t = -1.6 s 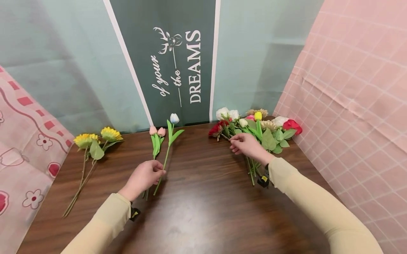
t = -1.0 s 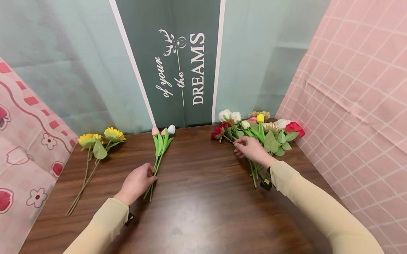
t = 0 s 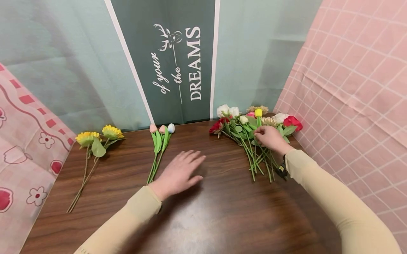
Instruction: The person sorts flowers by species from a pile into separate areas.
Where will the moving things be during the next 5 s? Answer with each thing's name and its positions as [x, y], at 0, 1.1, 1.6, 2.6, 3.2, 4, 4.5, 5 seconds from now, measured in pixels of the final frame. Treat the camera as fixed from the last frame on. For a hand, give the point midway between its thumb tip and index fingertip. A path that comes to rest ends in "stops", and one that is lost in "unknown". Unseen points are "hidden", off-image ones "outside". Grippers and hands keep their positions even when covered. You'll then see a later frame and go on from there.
white rose: [237, 130] [240, 133] [242, 134] [236, 131] [198, 138] [181, 145] [181, 147] [187, 147]
left hand: [207, 168] [259, 194] [254, 189] [223, 167] [196, 165] [186, 167] [186, 168] [194, 164]
right hand: [259, 134] [247, 137] [251, 137] [240, 131] [201, 138] [184, 144] [184, 146] [204, 141]

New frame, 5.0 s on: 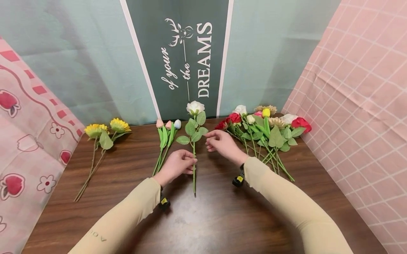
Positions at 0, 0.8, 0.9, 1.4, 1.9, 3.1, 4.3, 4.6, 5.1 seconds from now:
white rose: [194, 145] [210, 147] stops
beige sunflower: [276, 136] [276, 136] [276, 136] [276, 136] [276, 136] [288, 142] [247, 127] [218, 125] [192, 130]
left hand: [199, 161] [218, 164] [217, 165] [219, 164] [255, 176] [269, 195] [232, 163] [213, 156] [195, 156]
right hand: [210, 139] [252, 140] [253, 140] [270, 134] [290, 133] [291, 148] [249, 132] [219, 131] [193, 137]

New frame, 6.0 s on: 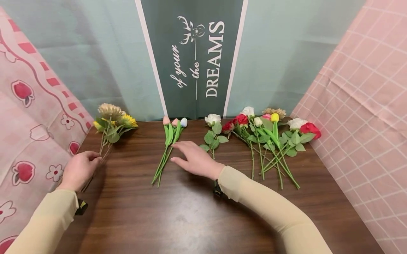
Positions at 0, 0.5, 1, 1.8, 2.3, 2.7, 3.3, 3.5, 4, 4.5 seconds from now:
beige sunflower: [105, 138] [107, 145] [110, 143] stops
yellow tulip: [277, 140] [277, 140] [277, 140] [277, 140] [277, 140] [281, 142] [287, 138] [285, 134] [256, 129] [227, 133]
left hand: [101, 157] [104, 164] [115, 149] [220, 171] [264, 190] [269, 195] [266, 193] [261, 187] [242, 166] [229, 160]
right hand: [174, 153] [175, 159] [191, 153] [271, 136] [289, 150] [286, 150] [293, 143] [289, 139] [258, 131] [229, 136]

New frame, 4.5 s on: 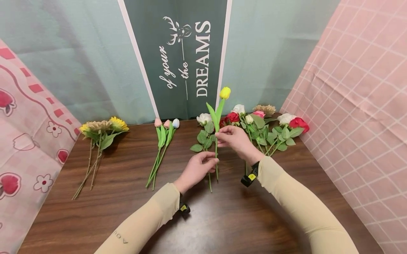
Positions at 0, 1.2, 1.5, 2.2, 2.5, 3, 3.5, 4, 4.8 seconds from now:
yellow tulip: [217, 131] [153, 146] [153, 151] stops
left hand: [221, 158] [160, 162] [161, 165] [169, 161] [193, 160] [234, 175] [261, 187] [262, 190] [252, 179]
right hand: [221, 134] [183, 150] [183, 153] [199, 147] [222, 139] [263, 133] [267, 144] [265, 149] [264, 133]

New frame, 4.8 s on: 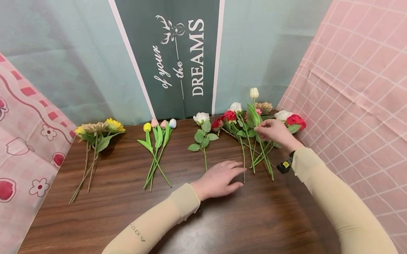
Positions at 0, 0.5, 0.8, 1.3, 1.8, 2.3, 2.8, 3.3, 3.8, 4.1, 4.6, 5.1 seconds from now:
cream white tulip: [258, 129] [231, 134] [204, 139] [177, 144] [161, 147] [152, 149] [156, 148] stops
left hand: [249, 178] [220, 166] [203, 166] [184, 167] [166, 166] [153, 162] [155, 164] [182, 161] [223, 174] [243, 179] [247, 184] [240, 180]
right hand: [261, 131] [233, 135] [206, 142] [178, 147] [171, 148] [173, 153] [178, 154] [205, 144] [249, 127] [256, 130] [257, 132] [258, 125]

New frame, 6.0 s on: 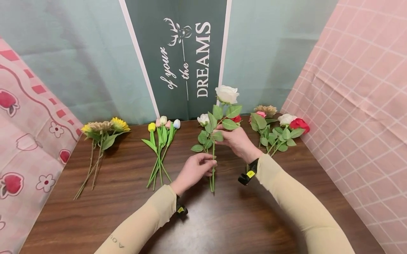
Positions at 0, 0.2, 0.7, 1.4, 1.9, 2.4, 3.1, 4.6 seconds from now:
white rose: [214, 134] [208, 135] [199, 139] [204, 143] stops
red rose: [238, 123] [238, 123] [238, 123] [238, 123] [238, 123] [238, 123] [251, 140] [246, 139]
left hand: [220, 161] [214, 159] [205, 158] [210, 164] [207, 163] [225, 162] [247, 188] [231, 165]
right hand: [220, 130] [213, 131] [207, 136] [235, 148] [249, 141] [255, 135] [253, 142] [235, 133]

